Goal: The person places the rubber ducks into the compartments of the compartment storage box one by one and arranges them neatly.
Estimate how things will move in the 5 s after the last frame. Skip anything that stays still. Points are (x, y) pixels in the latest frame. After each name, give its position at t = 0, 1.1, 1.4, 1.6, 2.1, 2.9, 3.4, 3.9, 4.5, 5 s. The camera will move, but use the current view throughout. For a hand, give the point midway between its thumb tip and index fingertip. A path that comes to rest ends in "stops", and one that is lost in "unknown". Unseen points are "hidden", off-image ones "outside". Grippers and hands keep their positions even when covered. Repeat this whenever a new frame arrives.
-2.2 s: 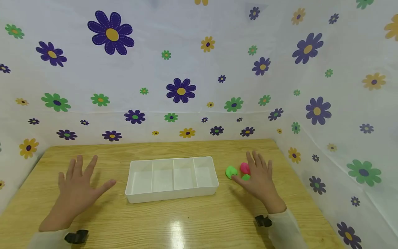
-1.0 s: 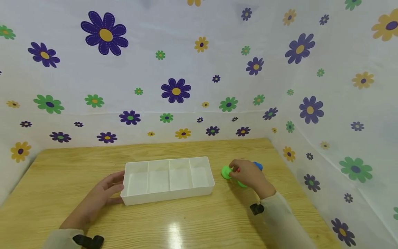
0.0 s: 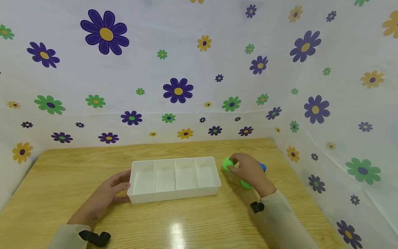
green rubber duck: (228, 165) (164, 162) (149, 165) (145, 169) (142, 178) (143, 181) stops
right hand: (229, 164) (168, 164) (153, 167) (148, 170) (145, 176) (145, 178) (152, 168) (187, 152) (241, 157) (249, 167)

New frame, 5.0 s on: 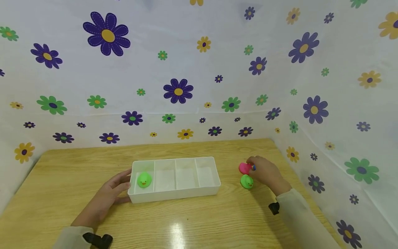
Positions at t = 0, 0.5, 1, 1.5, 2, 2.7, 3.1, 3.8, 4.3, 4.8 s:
pink rubber duck: (244, 168) (244, 168) (243, 169) (242, 169) (241, 169) (226, 157) (200, 156) (166, 166) (165, 175) (165, 177)
right hand: (249, 167) (247, 167) (244, 169) (243, 167) (242, 167) (228, 158) (204, 157) (171, 167) (170, 174) (169, 176)

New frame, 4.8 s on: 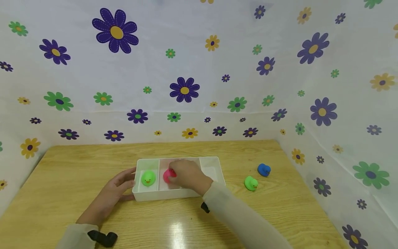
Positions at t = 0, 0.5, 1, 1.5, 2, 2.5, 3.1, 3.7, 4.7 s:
green rubber duck: (251, 183) (251, 183) (251, 183) (251, 183) (250, 182) (250, 182) (248, 177) (226, 162) (191, 170)
right hand: (174, 175) (171, 172) (199, 162) (246, 174) (251, 180) (251, 180) (249, 175) (228, 162) (193, 169)

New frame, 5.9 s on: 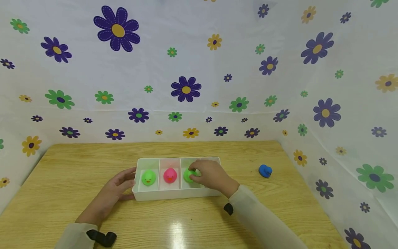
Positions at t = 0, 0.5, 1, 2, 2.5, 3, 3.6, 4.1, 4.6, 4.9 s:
blue rubber duck: (266, 171) (266, 171) (266, 171) (266, 171) (265, 170) (265, 170) (257, 166) (241, 160) (226, 159) (215, 164)
right hand: (191, 173) (191, 174) (198, 166) (263, 163) (264, 168) (265, 168) (258, 164) (243, 159) (230, 160) (219, 165)

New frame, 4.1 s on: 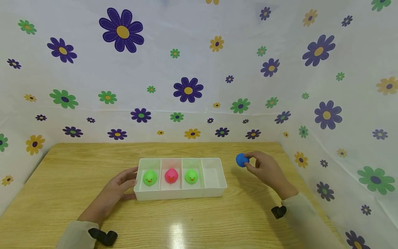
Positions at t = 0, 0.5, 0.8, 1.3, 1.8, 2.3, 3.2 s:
blue rubber duck: (242, 160) (228, 159) (216, 164) (212, 172) (211, 175) stops
right hand: (244, 160) (231, 160) (220, 166) (214, 172) stops

